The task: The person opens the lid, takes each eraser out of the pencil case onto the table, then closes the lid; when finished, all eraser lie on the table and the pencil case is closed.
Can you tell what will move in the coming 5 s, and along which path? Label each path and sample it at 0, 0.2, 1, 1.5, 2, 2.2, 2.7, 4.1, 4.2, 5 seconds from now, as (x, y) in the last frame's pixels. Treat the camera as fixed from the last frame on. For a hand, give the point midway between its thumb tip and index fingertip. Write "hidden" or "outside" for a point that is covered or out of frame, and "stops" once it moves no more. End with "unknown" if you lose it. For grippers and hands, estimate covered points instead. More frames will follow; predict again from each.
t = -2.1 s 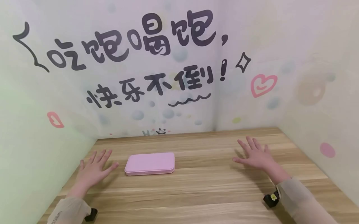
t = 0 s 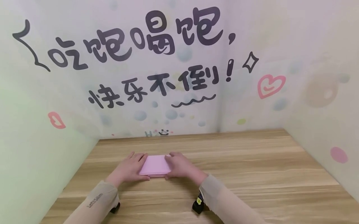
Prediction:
pink pencil case: (155, 166) (154, 166) (155, 166) (153, 166) (154, 162) (153, 161) (153, 158) stops
left hand: (148, 166) (149, 166) (147, 165) (134, 160) (133, 157) (135, 153) (136, 146) (137, 162) stops
right hand: (164, 166) (164, 167) (165, 162) (166, 153) (170, 147) (173, 148) (174, 158) (173, 161) (173, 161) (173, 158)

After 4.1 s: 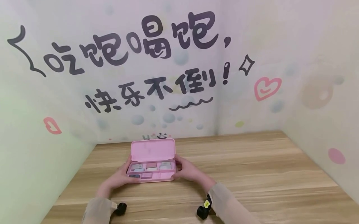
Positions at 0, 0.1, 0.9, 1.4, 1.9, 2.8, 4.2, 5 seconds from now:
pale lavender eraser: (165, 167) (165, 167) (165, 167) (165, 167) (165, 167) (165, 167) (166, 161) (180, 154)
right hand: (171, 165) (171, 165) (171, 161) (168, 163) (167, 165) (165, 166) (166, 160) (181, 154)

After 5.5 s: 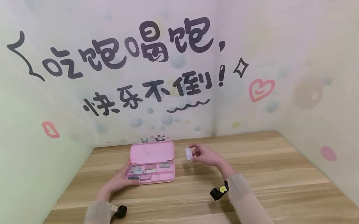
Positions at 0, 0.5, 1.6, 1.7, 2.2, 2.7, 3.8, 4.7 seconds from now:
pale lavender eraser: (189, 154) (192, 156) (192, 162) stops
right hand: (189, 154) (193, 157) (193, 161) (192, 162) (192, 162) (192, 161) (172, 157) (165, 166)

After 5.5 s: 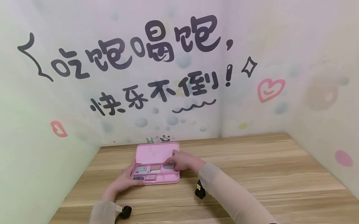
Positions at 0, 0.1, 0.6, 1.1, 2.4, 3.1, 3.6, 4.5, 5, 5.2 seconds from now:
grey-green eraser: (169, 166) (169, 166) (169, 166) (169, 166) (191, 162) (202, 157) (206, 155) (206, 162) stops
right hand: (169, 167) (169, 167) (169, 168) (169, 166) (190, 162) (200, 157) (205, 156) (205, 162) stops

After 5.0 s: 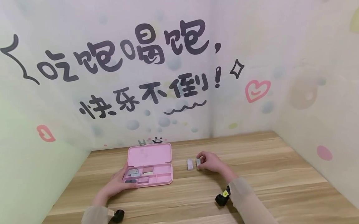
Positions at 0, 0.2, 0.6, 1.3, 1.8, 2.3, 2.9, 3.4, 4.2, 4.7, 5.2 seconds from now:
white eraser: (148, 173) (148, 173) (148, 173) (148, 173) (148, 173) (148, 173) (148, 173) (148, 173) (148, 173) (151, 170) (157, 166)
right hand: (197, 163) (196, 163) (196, 164) (196, 163) (181, 159) (158, 163) (150, 169) (148, 171) (148, 172) (151, 169) (158, 166)

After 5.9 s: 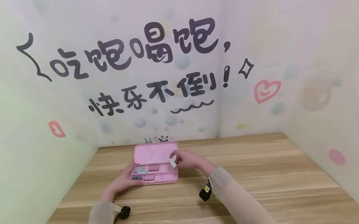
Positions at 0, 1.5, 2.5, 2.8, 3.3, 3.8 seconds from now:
white eraser: (172, 162) (201, 157) (212, 156) (212, 159) (212, 161) (213, 162)
right hand: (173, 163) (201, 157) (211, 157) (212, 159) (212, 161) (212, 162)

